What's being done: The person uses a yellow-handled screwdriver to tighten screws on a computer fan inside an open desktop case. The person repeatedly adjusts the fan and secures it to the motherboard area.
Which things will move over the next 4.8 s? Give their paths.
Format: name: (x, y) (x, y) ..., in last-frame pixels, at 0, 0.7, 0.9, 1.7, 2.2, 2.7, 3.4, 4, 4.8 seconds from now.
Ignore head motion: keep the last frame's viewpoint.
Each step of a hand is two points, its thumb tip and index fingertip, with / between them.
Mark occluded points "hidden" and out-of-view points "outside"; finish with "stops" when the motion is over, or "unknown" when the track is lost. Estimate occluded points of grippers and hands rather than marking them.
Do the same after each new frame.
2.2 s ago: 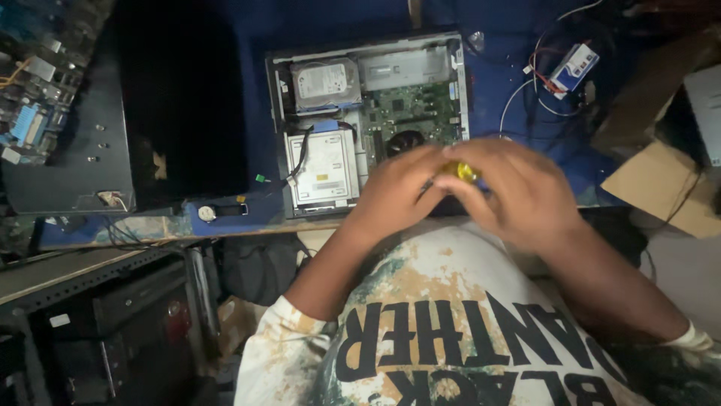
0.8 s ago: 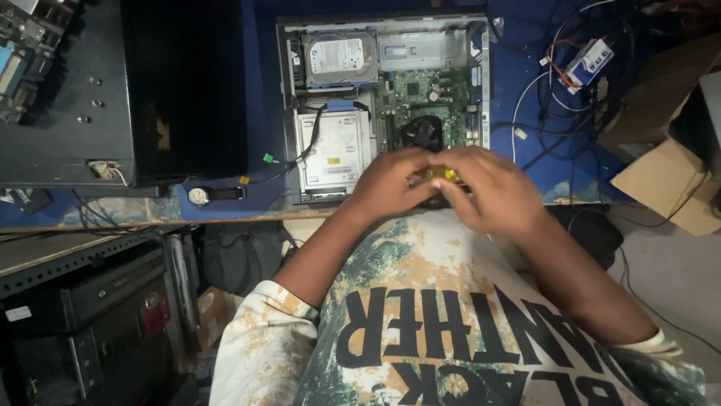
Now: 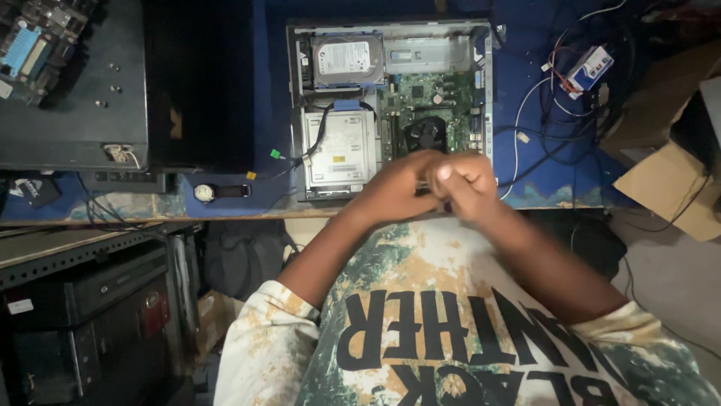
yellow-handled screwdriver: (435, 180) (427, 172) (428, 173) (432, 171) (430, 174) (435, 179) (444, 172) (420, 172) (322, 199)
left hand: (444, 202)/(447, 164) (428, 177)/(431, 162) (428, 180)/(434, 167) (432, 182)/(432, 172) (432, 182)/(440, 167) (435, 181)/(442, 172) (432, 183)/(436, 169) (421, 179)/(427, 172) (362, 185)/(364, 183)
right hand: (438, 170)/(450, 197) (430, 165)/(448, 186) (437, 166)/(467, 181) (441, 193)/(441, 169) (443, 203)/(436, 158) (445, 207)/(423, 188) (436, 208)/(423, 172) (485, 189)/(477, 165) (405, 177)/(406, 175)

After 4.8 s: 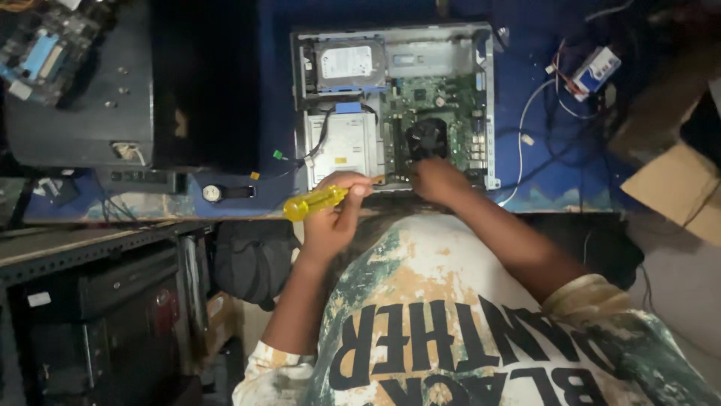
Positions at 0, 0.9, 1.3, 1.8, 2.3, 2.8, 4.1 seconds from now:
yellow-handled screwdriver: (324, 198) (329, 197) (333, 195) (333, 192) (335, 192) (337, 190) (331, 197)
right hand: (411, 180)/(411, 178) (401, 190)/(411, 195) (401, 190)/(411, 195) (400, 191)/(409, 195) (399, 192)/(411, 197) (401, 193)/(411, 194) (424, 185)/(415, 182)

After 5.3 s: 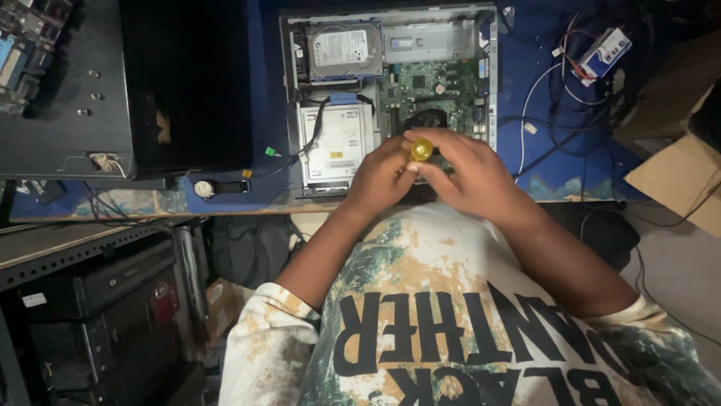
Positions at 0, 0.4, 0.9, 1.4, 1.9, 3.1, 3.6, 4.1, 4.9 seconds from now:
yellow-handled screwdriver: (420, 151) (422, 150) (425, 156) (416, 167) (419, 171) (518, 185) (620, 168) (650, 198) (547, 188)
small metal screw: hidden hidden hidden hidden hidden hidden (95, 122) (67, 134) (79, 145)
left hand: (418, 165)/(419, 154) (419, 165)/(420, 152) (420, 170)/(423, 154) (415, 174)/(410, 161) (412, 175)/(419, 160) (377, 163)/(381, 156) (104, 130)/(96, 120) (73, 145)/(60, 136) (491, 186)/(504, 174)
right hand: (417, 168)/(412, 132) (416, 167)/(414, 132) (423, 174)/(415, 139) (411, 184)/(415, 154) (429, 185)/(414, 157) (562, 206)/(569, 172) (652, 205)/(681, 179) (705, 228)/outside (588, 201)/(590, 180)

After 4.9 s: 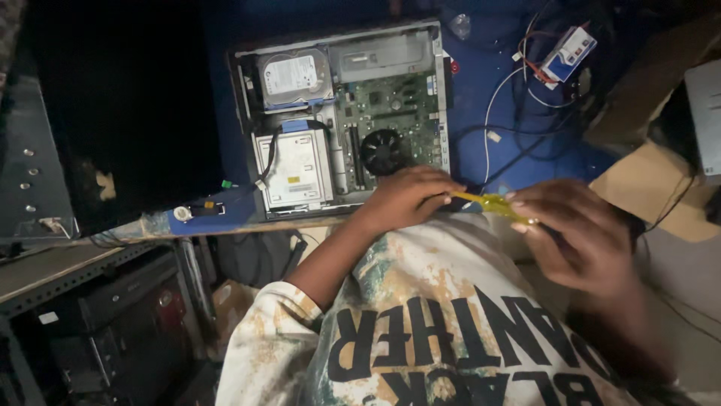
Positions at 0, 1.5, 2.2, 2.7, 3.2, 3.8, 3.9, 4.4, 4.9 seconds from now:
yellow-handled screwdriver: (496, 204) (384, 101) (382, 101) (379, 108) (384, 97) (391, 82) (389, 82) (381, 82) (376, 89)
left hand: (450, 199)/(462, 187) (369, 119)/(370, 106) (371, 116)/(372, 104) (371, 124)/(368, 111) (379, 128)/(383, 108) (382, 105)/(378, 82) (379, 107)/(382, 82) (378, 100)/(375, 85) (376, 97)/(366, 78)
right hand: (527, 221)/(523, 204) (385, 109)/(373, 85) (382, 110)/(368, 86) (364, 112)/(361, 107) (356, 112)/(372, 128) (360, 77)/(382, 88) (359, 71)/(387, 95) (344, 83)/(364, 97) (339, 80)/(356, 83)

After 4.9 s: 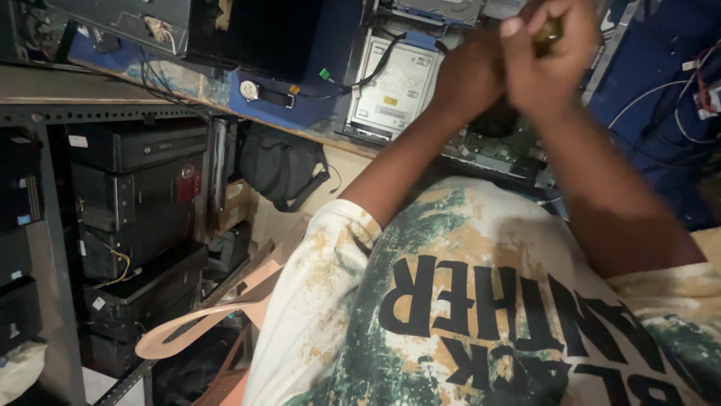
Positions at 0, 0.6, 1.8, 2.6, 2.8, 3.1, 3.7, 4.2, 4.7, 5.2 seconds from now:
yellow-handled screwdriver: (545, 34) (545, 43) (567, 31) (564, 48) (560, 46) (560, 47) (563, 47) (562, 46) (569, 49) (557, 48)
left hand: (530, 45)/(533, 17) (526, 57)/(533, 31) (533, 48)/(568, 16) (545, 53)/(570, 21) (539, 54)/(567, 21) (542, 51)/(567, 22) (548, 51)/(568, 22) (546, 50)/(567, 22) (549, 57)/(565, 26) (540, 59)/(574, 35)
right hand: (520, 4)/(531, 16) (514, 26)/(522, 55) (561, 50)/(579, 28) (588, 62)/(599, 39) (580, 62)/(591, 38) (583, 61)/(593, 35) (585, 61)/(598, 35) (582, 61)/(596, 35) (589, 63)/(603, 42) (577, 75)/(553, 33)

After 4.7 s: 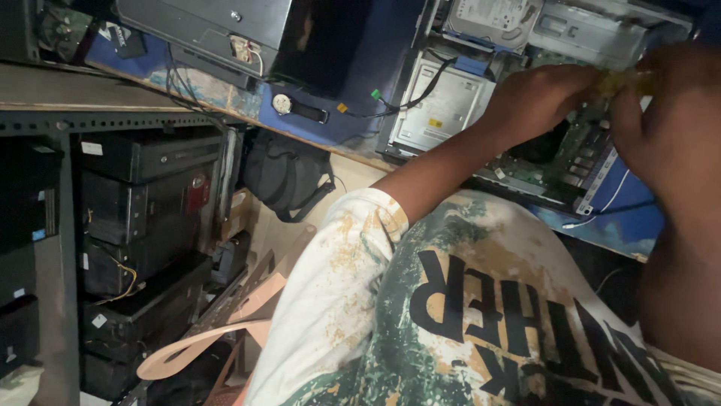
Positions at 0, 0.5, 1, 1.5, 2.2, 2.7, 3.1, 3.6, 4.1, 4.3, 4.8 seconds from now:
yellow-handled screwdriver: (620, 82) (614, 82) (604, 68) (624, 56) (704, 97) (705, 179) outside (704, 245) outside outside (692, 209)
small metal screw: hidden hidden hidden hidden hidden (523, 110) (393, 63) outside outside outside outside
left hand: (597, 88)/(617, 61) (587, 90)/(625, 70) (578, 78)/(589, 64) (568, 76)/(588, 54) (527, 65)/(537, 53) (526, 94)/(533, 93) (381, 71)/(383, 60) outside outside (167, 19)/(144, 12) (581, 191)/(609, 171)
right hand: (640, 97)/(657, 79) (643, 111)/(623, 72) (634, 85)/(631, 51) (610, 70)/(654, 23) (711, 101)/outside outside outside outside outside outside (711, 223)/outside

